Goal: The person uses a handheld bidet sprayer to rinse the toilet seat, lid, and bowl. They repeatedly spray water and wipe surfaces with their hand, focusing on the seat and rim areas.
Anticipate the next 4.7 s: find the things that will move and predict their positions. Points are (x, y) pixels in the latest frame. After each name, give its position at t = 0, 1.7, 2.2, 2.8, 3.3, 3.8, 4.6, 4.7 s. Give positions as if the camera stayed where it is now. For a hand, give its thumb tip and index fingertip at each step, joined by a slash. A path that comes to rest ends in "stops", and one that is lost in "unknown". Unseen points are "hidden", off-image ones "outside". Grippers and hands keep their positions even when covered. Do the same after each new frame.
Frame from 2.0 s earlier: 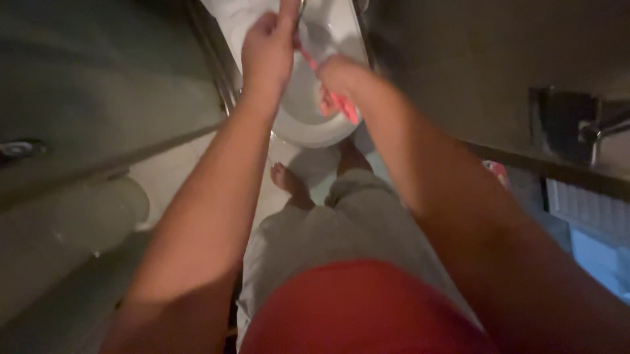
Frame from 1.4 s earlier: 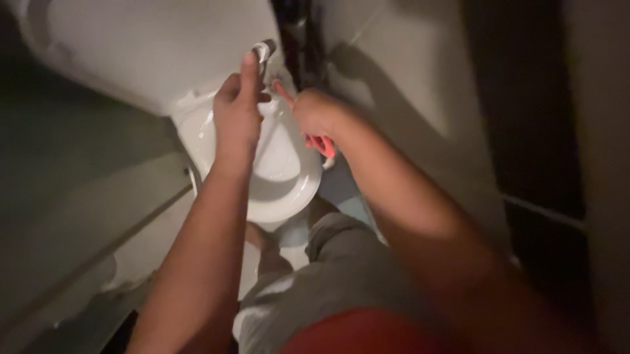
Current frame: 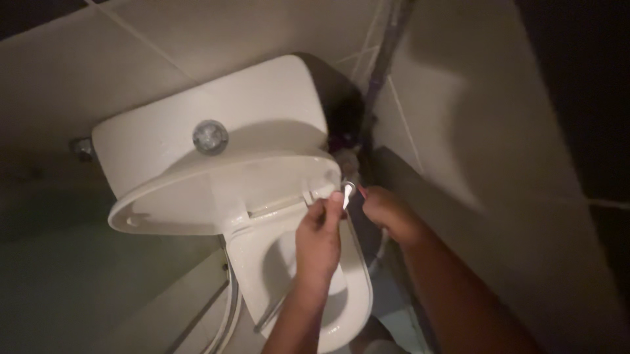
chrome handheld bidet sprayer: (345, 199) (345, 229) (334, 220) (320, 246) (284, 318) outside (234, 344) outside
left hand: (337, 196)/(346, 208) (335, 227)/(345, 242) (322, 218)/(333, 234) (307, 249)/(321, 264) (271, 324)/(284, 336) outside outside/(226, 339) (193, 348)/(231, 338)
right hand: (363, 206)/(357, 208) (320, 178)/(322, 184) unknown

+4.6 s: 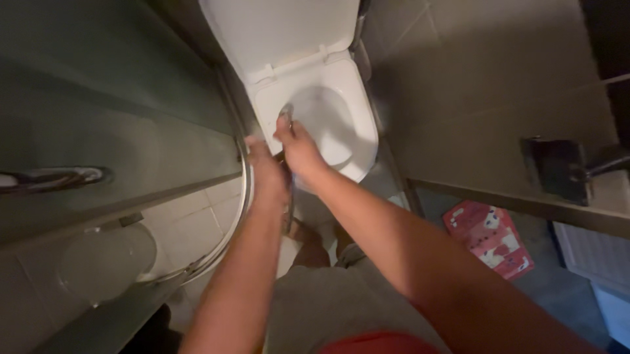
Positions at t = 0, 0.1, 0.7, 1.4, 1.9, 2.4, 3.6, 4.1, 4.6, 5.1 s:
chrome handheld bidet sprayer: (285, 126) (282, 137) (292, 156) (305, 159) (305, 165) (304, 150) (298, 126) (297, 130) stops
left hand: (255, 137)/(272, 138) (249, 138)/(273, 142) (307, 94)/(314, 100) (313, 99)/(317, 102) (295, 85)/(301, 87) (273, 48)/(274, 55) (267, 22)/(269, 25) (265, 12)/(267, 9) (266, 15)/(266, 10) (261, 8)/(260, 4)
right hand: (279, 120)/(276, 132) (277, 133)/(275, 149) (301, 160)/(286, 171) (316, 163)/(302, 177) (315, 169)/(300, 180) (308, 160)/(297, 167) (310, 133)/(292, 146) (307, 140)/(291, 146) (304, 143)/(290, 144) (302, 148)/(288, 145)

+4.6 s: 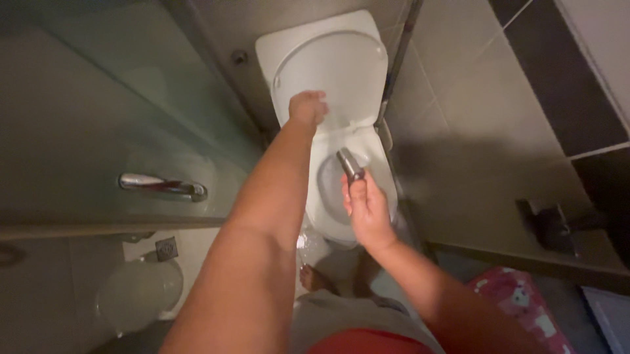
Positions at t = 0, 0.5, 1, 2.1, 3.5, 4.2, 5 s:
chrome handheld bidet sprayer: (350, 172) (350, 173) (376, 162) (377, 146) (363, 98) (370, 93) (342, 89)
white toilet lid: (333, 81) (333, 81) (333, 81) (333, 81) (345, 79) (348, 93) (347, 111)
left hand: (324, 100)/(325, 97) (323, 95)/(321, 93) (342, 83)/(340, 86) (331, 94)/(329, 99) (316, 66)/(320, 39) (336, 91)/(342, 71) (331, 101)/(329, 102)
right hand: (357, 179)/(343, 182) (356, 182)/(341, 183) (382, 173)/(364, 174) (394, 151)/(375, 161) (376, 95)/(360, 111) (378, 92)/(365, 97) (350, 74)/(341, 93)

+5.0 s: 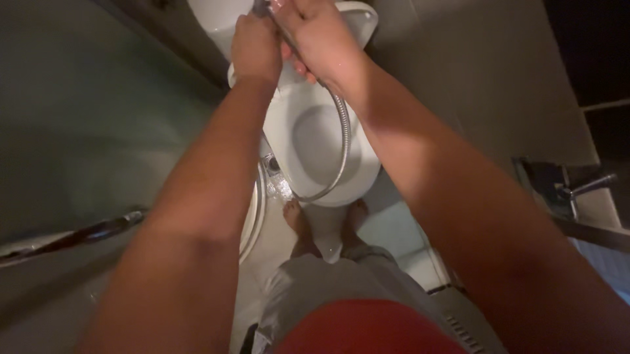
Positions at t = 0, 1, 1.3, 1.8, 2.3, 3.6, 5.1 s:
chrome handheld bidet sprayer: (277, 22) (285, 57) (293, 66) (305, 76) (346, 61) (313, 88) (330, 2)
white toilet lid: (300, 44) (302, 95) (293, 97) (293, 102) (299, 104) (293, 116) (302, 112)
left hand: (277, 34)/(275, 36) (306, 107)/(304, 91) (305, 115)/(296, 111) (306, 132)/(290, 127) (297, 139)/(307, 118) (306, 151)/(305, 135) (303, 156)/(303, 138)
right hand: outside/(277, 27) (280, 40)/(295, 69) (284, 56)/(300, 82) (300, 65)/(311, 87) (346, 49)/(350, 62) (312, 80)/(310, 88) outside/(327, 11)

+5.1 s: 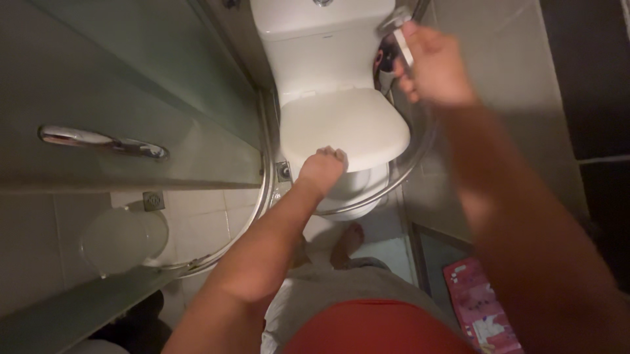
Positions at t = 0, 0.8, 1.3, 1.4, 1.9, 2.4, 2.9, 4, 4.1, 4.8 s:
chrome handheld bidet sprayer: (401, 39) (377, 53) (369, 51) (367, 46) (351, 33) outside outside outside outside outside
white toilet lid: (342, 128) (342, 125) (337, 111) (340, 109) (336, 105) (338, 96) (335, 94) (352, 87) stops
left hand: (329, 167)/(334, 151) (333, 158)/(353, 138) (340, 129)/(339, 126) (340, 130)/(339, 128) (338, 120)/(338, 118) (343, 117)/(339, 111) (345, 110)/(340, 106) (347, 98)/(338, 92) (346, 97)/(338, 91) (343, 91)/(339, 89)
right hand: (407, 27)/(396, 46) (374, 46)/(365, 56) (380, 40)/(368, 51) (379, 33)/(367, 44) (361, 21)/(353, 28) outside outside outside outside outside

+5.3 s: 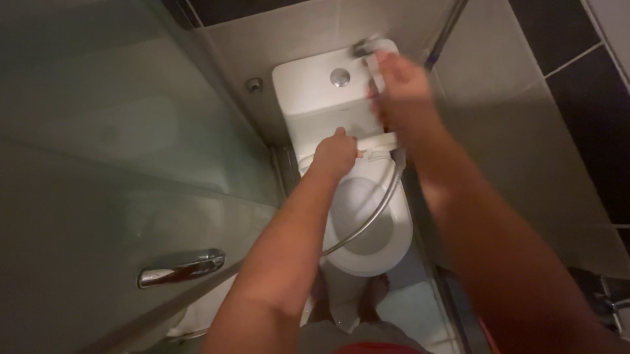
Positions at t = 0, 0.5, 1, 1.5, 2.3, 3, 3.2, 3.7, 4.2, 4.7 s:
chrome handheld bidet sprayer: (372, 64) (351, 71) (359, 116) (384, 143) (412, 142) (384, 187) (383, 198) (369, 247) (375, 247) (406, 240)
white toilet lid: (364, 147) (365, 145) (366, 146) (355, 192) (368, 196) (386, 191) (385, 194) (373, 209) (367, 201) (367, 198)
left hand: (359, 154)/(353, 149) (362, 152)/(354, 149) (365, 155)/(346, 145) (370, 248)/(372, 218) (371, 252)/(383, 226) (379, 243)/(377, 220) (380, 248)/(378, 226) (370, 249)/(369, 244) (369, 256)/(356, 235) (367, 256)/(380, 224)
right hand: (382, 53)/(368, 69) (359, 60)/(345, 79) (365, 112)/(355, 125) (386, 150)/(378, 155) (414, 146)/(403, 151) (389, 195)/(382, 197) (388, 204)/(381, 209) (372, 249)/(371, 263) (378, 249)/(376, 259) (410, 243)/(407, 251)

